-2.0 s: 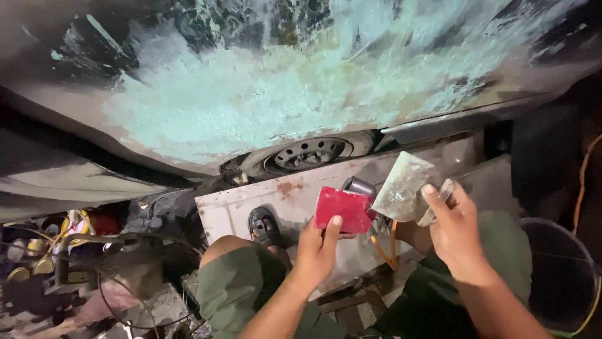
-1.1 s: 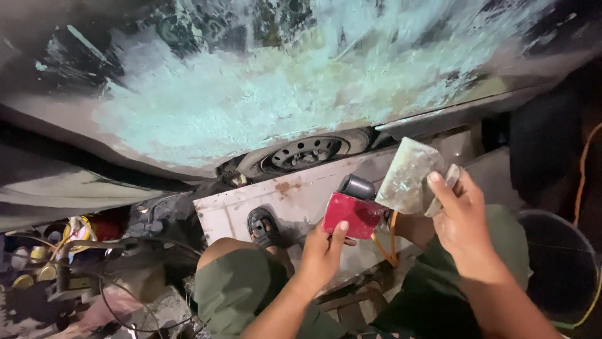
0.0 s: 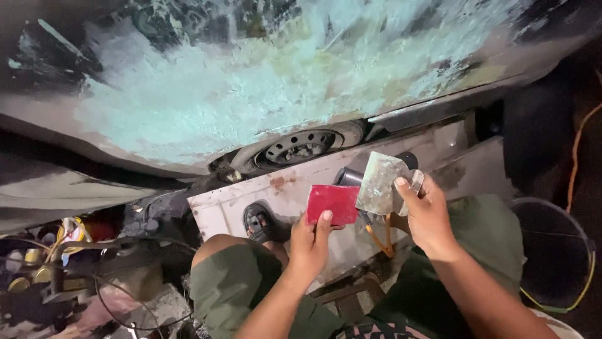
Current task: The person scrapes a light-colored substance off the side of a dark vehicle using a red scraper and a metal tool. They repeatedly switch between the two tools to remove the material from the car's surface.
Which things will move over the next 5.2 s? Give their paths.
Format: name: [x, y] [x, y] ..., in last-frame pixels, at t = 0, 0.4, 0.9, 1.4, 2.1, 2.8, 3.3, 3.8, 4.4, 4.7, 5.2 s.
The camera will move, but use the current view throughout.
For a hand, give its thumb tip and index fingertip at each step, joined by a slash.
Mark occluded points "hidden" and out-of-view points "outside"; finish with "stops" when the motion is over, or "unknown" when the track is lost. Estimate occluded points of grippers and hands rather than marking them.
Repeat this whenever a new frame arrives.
red plastic scraper: [332, 204] [332, 207] [331, 205] [321, 199] [346, 207] [350, 220] [344, 223] [346, 212] [346, 219] [345, 217] [340, 207]
metal putty scraper: [386, 185] [376, 194] [371, 198] [375, 193] [417, 175] [387, 193] [379, 199] [396, 195] [393, 205] [390, 209] [388, 222]
left hand: [327, 211]/[334, 206] [332, 211]/[335, 212] [330, 209]/[334, 208] [314, 202]/[321, 195] [333, 217]/[346, 202] [337, 238]/[348, 204] [336, 219]/[325, 193] [333, 221]/[342, 209] [334, 222]/[349, 216] [336, 218]/[350, 214] [332, 214]/[340, 207]
right hand: [400, 179]/[401, 180] [388, 185]/[392, 195] [379, 188]/[380, 187] [387, 190]/[390, 194] [434, 173]/[437, 179] [408, 191]/[408, 188] [397, 196]/[395, 194] [411, 182]/[415, 193] [399, 191]/[401, 187] [402, 200]/[409, 205] [402, 215]/[409, 216]

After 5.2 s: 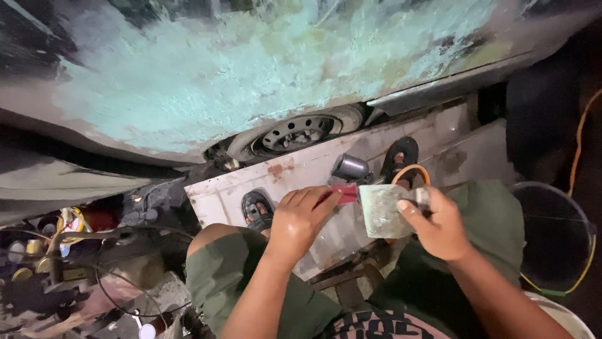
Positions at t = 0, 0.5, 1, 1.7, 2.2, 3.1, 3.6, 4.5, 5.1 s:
red plastic scraper: [339, 195] [348, 195] [347, 209] [351, 217] [353, 223] [314, 190] [323, 198] [339, 225] [335, 225]
metal putty scraper: [388, 210] [398, 197] [390, 192] [390, 196] [386, 196] [381, 201] [383, 199] [392, 203] [392, 218]
left hand: [330, 202]/[338, 195] [333, 207]/[344, 195] [344, 218]/[338, 199] [350, 224]/[346, 203] [355, 226]/[350, 207] [312, 192]/[294, 180] [330, 200]/[321, 191] [356, 230]/[351, 223] [349, 236]/[339, 226]
right hand: [402, 203]/[409, 203] [412, 185]/[409, 182] [404, 185]/[403, 175] [403, 188]/[399, 183] [395, 185]/[396, 189] [401, 194]/[401, 194] [401, 188]/[401, 187] [412, 198]/[416, 208] [404, 205]/[407, 208]

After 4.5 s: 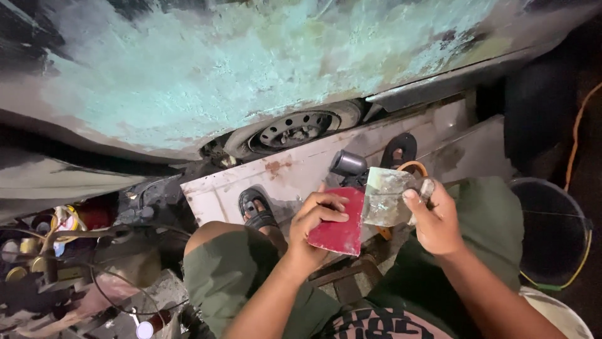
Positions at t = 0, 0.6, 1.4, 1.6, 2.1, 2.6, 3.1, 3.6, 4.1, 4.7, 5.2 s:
red plastic scraper: [338, 221] [334, 221] [322, 217] [324, 221] [324, 226] [326, 224] [317, 198] [339, 211] [307, 201] [350, 197] [336, 219]
metal putty scraper: [391, 198] [391, 213] [373, 252] [376, 213] [375, 220] [369, 268] [399, 233] [384, 192] [387, 194] [380, 186] [373, 195]
left hand: [355, 226]/[350, 219] [348, 232]/[338, 223] [337, 224]/[317, 222] [339, 227]/[318, 225] [342, 234]/[318, 231] [336, 240]/[321, 229] [315, 211]/[312, 196] [328, 202]/[326, 186] [297, 199]/[286, 179] [344, 213]/[342, 205] [321, 200]/[325, 192]
right hand: [412, 193]/[415, 203] [403, 201]/[407, 204] [375, 235]/[385, 233] [384, 198]/[388, 201] [386, 209]/[388, 202] [376, 247]/[386, 247] [412, 218]/[418, 218] [391, 198]/[387, 188] [405, 211]/[399, 196] [388, 196]/[393, 172] [395, 203]/[384, 195]

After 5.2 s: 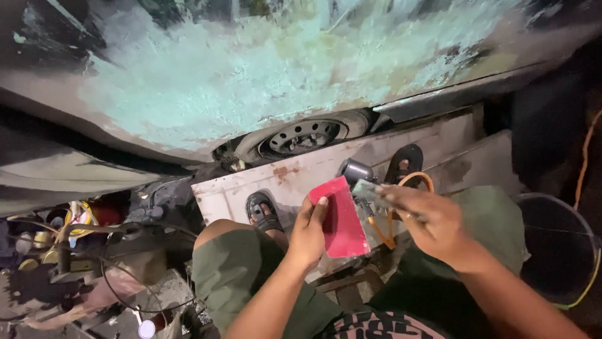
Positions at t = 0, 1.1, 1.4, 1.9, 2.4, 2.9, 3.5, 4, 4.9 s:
red plastic scraper: [340, 218] [333, 196] [329, 209] [302, 205] [345, 195] [347, 196] [343, 216] [314, 203] [336, 215]
metal putty scraper: [376, 196] [371, 169] [369, 171] [373, 197] [359, 179] [373, 176] [359, 193] [370, 202] [404, 160]
left hand: [327, 199]/[330, 193] [325, 212]/[325, 193] [315, 195]/[319, 187] [289, 200]/[287, 183] [335, 212]/[340, 201] [335, 210]/[340, 201] [327, 199]/[334, 192] [304, 195]/[304, 184] [340, 210]/[331, 205]
right hand: [397, 204]/[387, 196] [386, 176]/[391, 163] [384, 185]/[384, 171] [383, 209]/[383, 196] [365, 191]/[363, 177] [377, 187]/[379, 178] [377, 198]/[369, 194] [392, 219]/[376, 206] [418, 176]/[424, 161]

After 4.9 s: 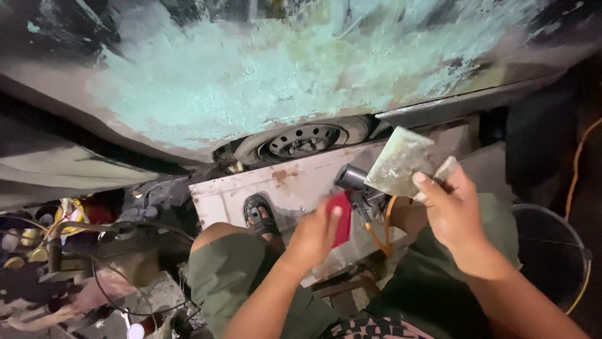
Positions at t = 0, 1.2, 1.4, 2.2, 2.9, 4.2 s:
red plastic scraper: [338, 218] [336, 215] [333, 214] [325, 186] [166, 104] [160, 86]
metal putty scraper: [406, 166] [398, 161] [360, 188] [377, 152] [382, 193] [360, 194]
left hand: [342, 214]/[332, 209] [330, 208]/[329, 197] [320, 196]/[323, 188] [314, 202]/[312, 184] [150, 107]/[151, 102] [138, 96]/[139, 93]
right hand: [420, 182]/[425, 167] [407, 175]/[412, 155] [383, 202]/[375, 185] [385, 161]/[388, 147] [392, 202]/[390, 194] [373, 203]/[368, 193]

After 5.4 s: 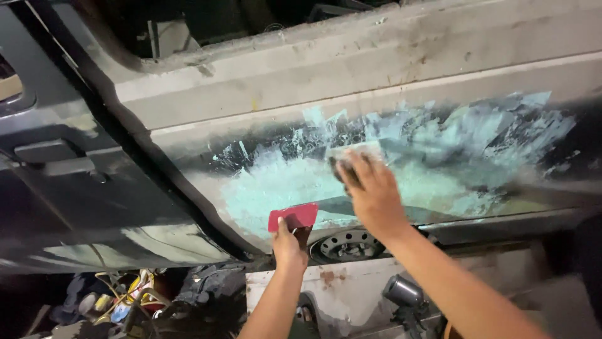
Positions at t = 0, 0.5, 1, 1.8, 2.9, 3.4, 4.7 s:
red plastic scraper: [293, 218] [288, 224] [306, 188] [319, 223] [305, 269] [330, 274] [310, 157]
metal putty scraper: [355, 159] [370, 226] [349, 145] [385, 208] [335, 207] [343, 120] [382, 302]
left hand: [280, 221]/[282, 223] [278, 224]/[277, 226] [293, 183]/[292, 185] [307, 225]/[302, 232] [300, 273]/[300, 275] [322, 277]/[323, 278] [298, 166]/[306, 152]
right hand: [348, 178]/[346, 155] [367, 232]/[369, 218] [356, 133]/[364, 139] [372, 242]/[368, 234] [344, 209]/[346, 205] [349, 141]/[355, 142] [383, 310]/[382, 311]

